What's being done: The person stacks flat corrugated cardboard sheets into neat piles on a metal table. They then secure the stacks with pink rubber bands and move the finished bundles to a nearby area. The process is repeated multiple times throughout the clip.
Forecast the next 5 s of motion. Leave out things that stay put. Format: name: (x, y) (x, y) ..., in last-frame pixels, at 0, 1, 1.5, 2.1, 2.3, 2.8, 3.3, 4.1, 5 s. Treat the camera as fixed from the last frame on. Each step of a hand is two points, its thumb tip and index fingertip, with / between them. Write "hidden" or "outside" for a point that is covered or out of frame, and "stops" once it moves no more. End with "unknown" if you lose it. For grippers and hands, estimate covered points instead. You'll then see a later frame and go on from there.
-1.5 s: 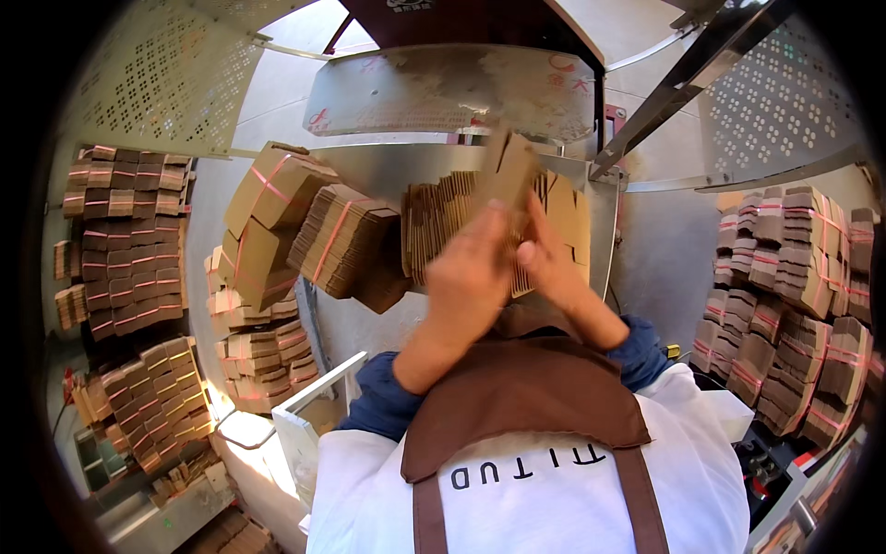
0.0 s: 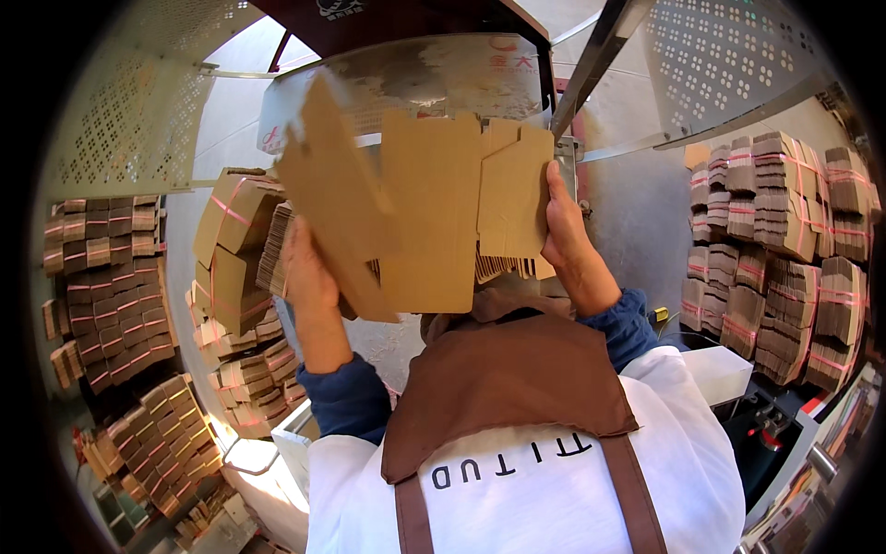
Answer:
stack of flat cardboard sheets: (491, 263) (437, 223) (443, 224) (489, 211) (497, 202) (474, 211) (473, 206) (483, 232) (470, 222)
flat die-cut cardboard sheet: (450, 211) (556, 196) (521, 207) hidden hidden hidden hidden hidden hidden
left hand: (303, 215)/(315, 202) (404, 227)/(387, 215) (382, 235)/(384, 228) (462, 286)/(433, 216) (473, 276)/(437, 204) (495, 259)/(468, 182) (504, 251)/(491, 209) (497, 252)/(495, 227) (464, 230)/(452, 203)
right hand: (552, 161)/(519, 160) (601, 188)/(600, 173) (517, 197)/(528, 197) (535, 189)/(543, 177) (547, 182)/(546, 181) (530, 220)/(513, 228) (362, 100)/(368, 100) (406, 94)/(412, 94) (538, 200)/(534, 215)

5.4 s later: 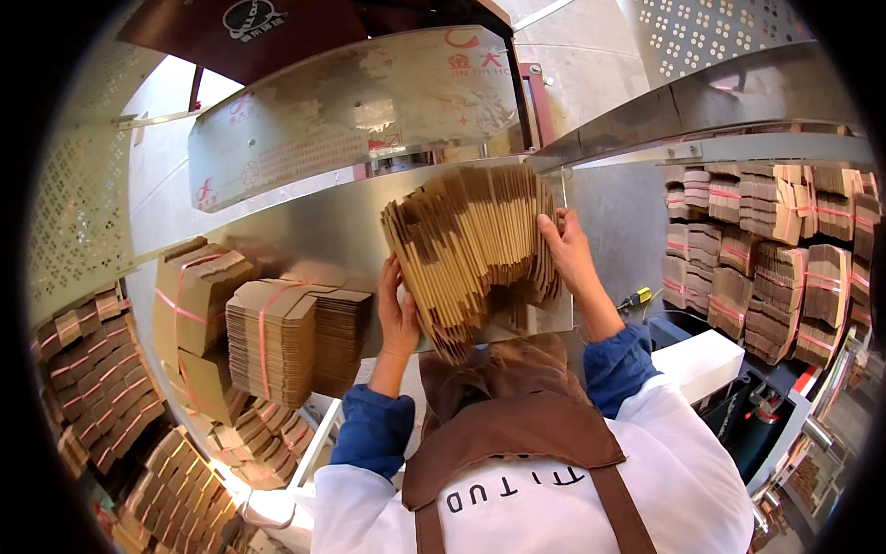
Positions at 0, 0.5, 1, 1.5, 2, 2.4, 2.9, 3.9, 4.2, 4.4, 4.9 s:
stack of flat cardboard sheets: (473, 249) (463, 250) (476, 297) (474, 310) (476, 312) (474, 308) (469, 292) (484, 224) (479, 220) (487, 215) (485, 207)
left hand: (409, 294)/(391, 261) (450, 340)/(419, 270) (417, 360)/(397, 282) (418, 293)/(405, 272) (436, 301)/(374, 261) (417, 289)/(382, 271) (427, 308)/(410, 281) (461, 271)/(429, 228) (462, 270)/(423, 232) (466, 272)/(429, 234) (461, 264)/(438, 240)
right hand: (539, 217)/(547, 214) (540, 237)/(532, 210) (565, 225)/(541, 239) (531, 245)/(529, 259) (515, 264)/(526, 245) (511, 263)/(524, 243) (511, 276)/(516, 228) (433, 234)/(408, 166) (490, 214)/(478, 154) (573, 226)/(591, 203) (527, 258)/(549, 236)

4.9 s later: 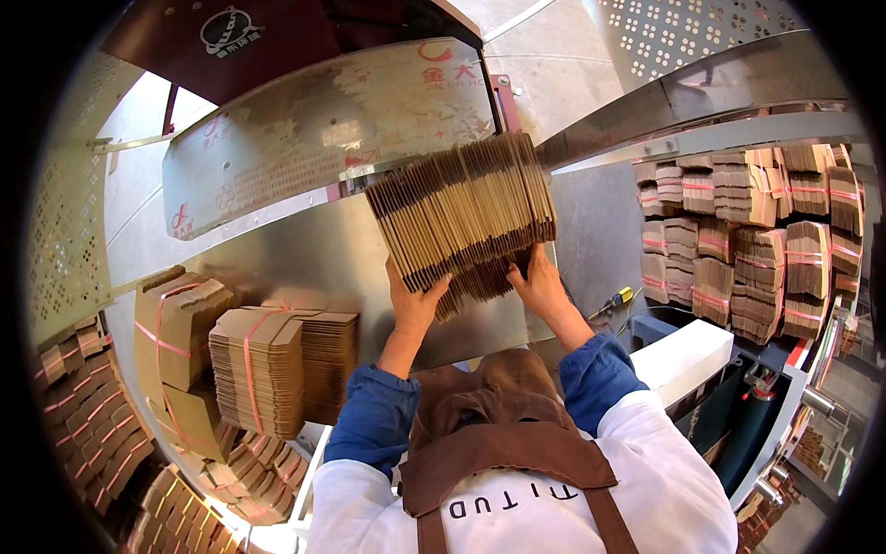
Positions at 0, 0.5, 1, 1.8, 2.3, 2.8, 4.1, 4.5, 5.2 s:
stack of flat cardboard sheets: (464, 219) (448, 196) (443, 175) (473, 161) (471, 155) (473, 156) (457, 247) (472, 281) (456, 301)
left hand: (445, 280)/(420, 257) (431, 256)/(409, 238) (422, 227)/(397, 206) unknown
right hand: (511, 266)/(531, 242) (500, 246)/(519, 232) (495, 224)/(514, 201) (501, 221)/(519, 196) (500, 217)/(520, 197) (498, 219)/(516, 197) (512, 290)/(534, 231) (532, 288)/(537, 202) (488, 221)/(485, 232)

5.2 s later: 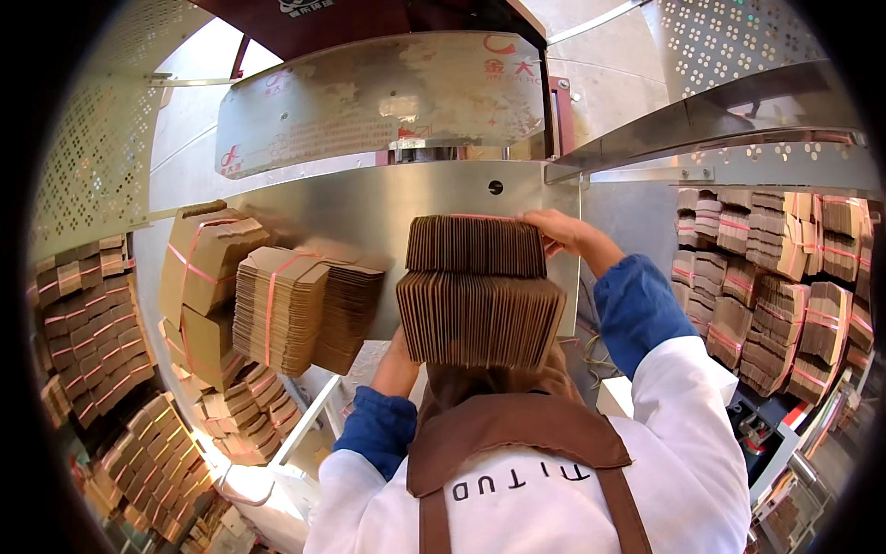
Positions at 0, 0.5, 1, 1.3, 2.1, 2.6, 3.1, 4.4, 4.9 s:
stack of flat cardboard sheets: (479, 284) (480, 232) (507, 191) (505, 197) (505, 197) (505, 197) (496, 190) (490, 115) (487, 109)
cardboard bundle with one pink band: (302, 309) (302, 309) (302, 309) (302, 309) (317, 323) (394, 275) (401, 267) (378, 167) (378, 160)
left hand: (414, 300)/(437, 293) (478, 228)/(463, 163) (418, 187)/(410, 133) (238, 339)/(220, 319) (292, 344)/(287, 321) (352, 305)/(346, 289) (351, 289)/(339, 272) (334, 187)/(324, 172) (320, 163)/(325, 166)
right hand: (522, 213)/(518, 224) (551, 264)/(520, 251) (542, 276)/(532, 269) (427, 322)/(429, 279) (440, 305)/(433, 303) (516, 267)/(498, 270) (566, 209)/(564, 193) (538, 194)/(553, 174) (471, 157)/(457, 128)

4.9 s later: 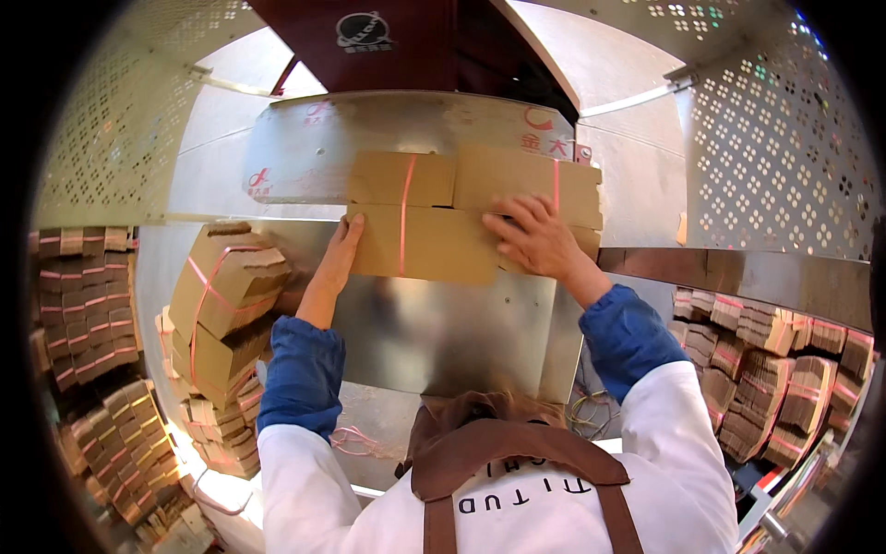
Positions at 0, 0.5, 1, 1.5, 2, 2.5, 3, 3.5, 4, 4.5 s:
stack of flat cardboard sheets: (529, 197) (529, 201) (536, 196) (535, 194) (532, 194) (532, 196) (532, 203) (515, 221) (527, 260) (537, 224)
cardboard bundle with one pink band: (415, 222) (426, 220) (435, 213) (427, 210) (422, 207) (440, 225) (411, 240) (395, 286) (509, 363) (549, 326)
left hand: (358, 212)/(359, 211) (359, 207)/(372, 209) (368, 201)/(377, 204) (366, 198)/(373, 202) (367, 197)/(374, 202) (358, 189)/(371, 201) (474, 153)/(473, 178) (419, 179)/(430, 182) (443, 303)/(454, 307) (506, 285)/(483, 263)
right hand: (506, 239)/(498, 210) (504, 269)/(492, 243) (509, 264)/(496, 234) (505, 260)/(494, 231) (504, 260)/(495, 231) (507, 268)/(502, 240) (489, 286)/(499, 252) (454, 318)/(469, 297) (566, 345)/(562, 331) (599, 305)/(610, 285)

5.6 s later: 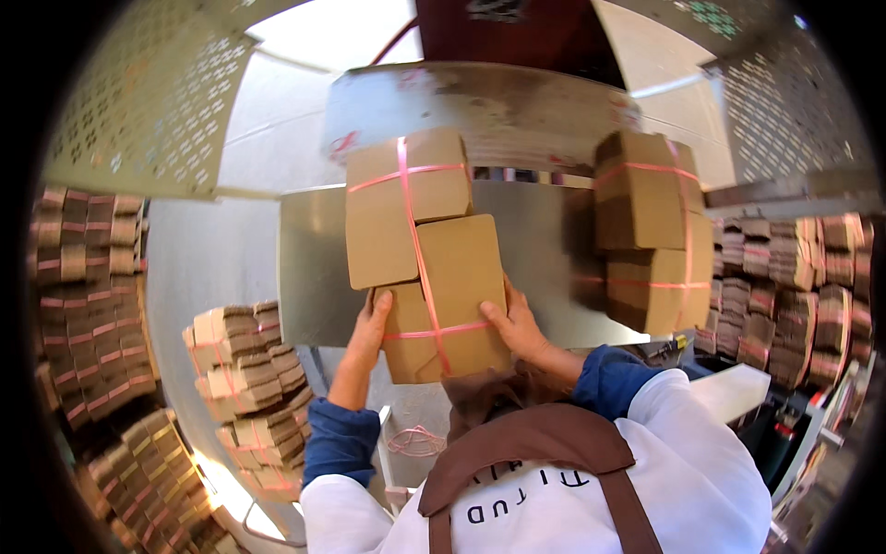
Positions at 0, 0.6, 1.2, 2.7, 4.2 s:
double cardboard bundle with crossed pink bands: (426, 256) (514, 227) (539, 238) (534, 228) (524, 223)
left hand: (386, 294)/(384, 283) (505, 248)/(481, 243) (490, 198)/(483, 193) (501, 195)/(485, 194) (490, 193)/(471, 193)
right hand: (483, 307)/(497, 266) (688, 271)/(696, 246) (609, 302)/(613, 256) (685, 253)/(675, 247) (682, 251)/(672, 249)

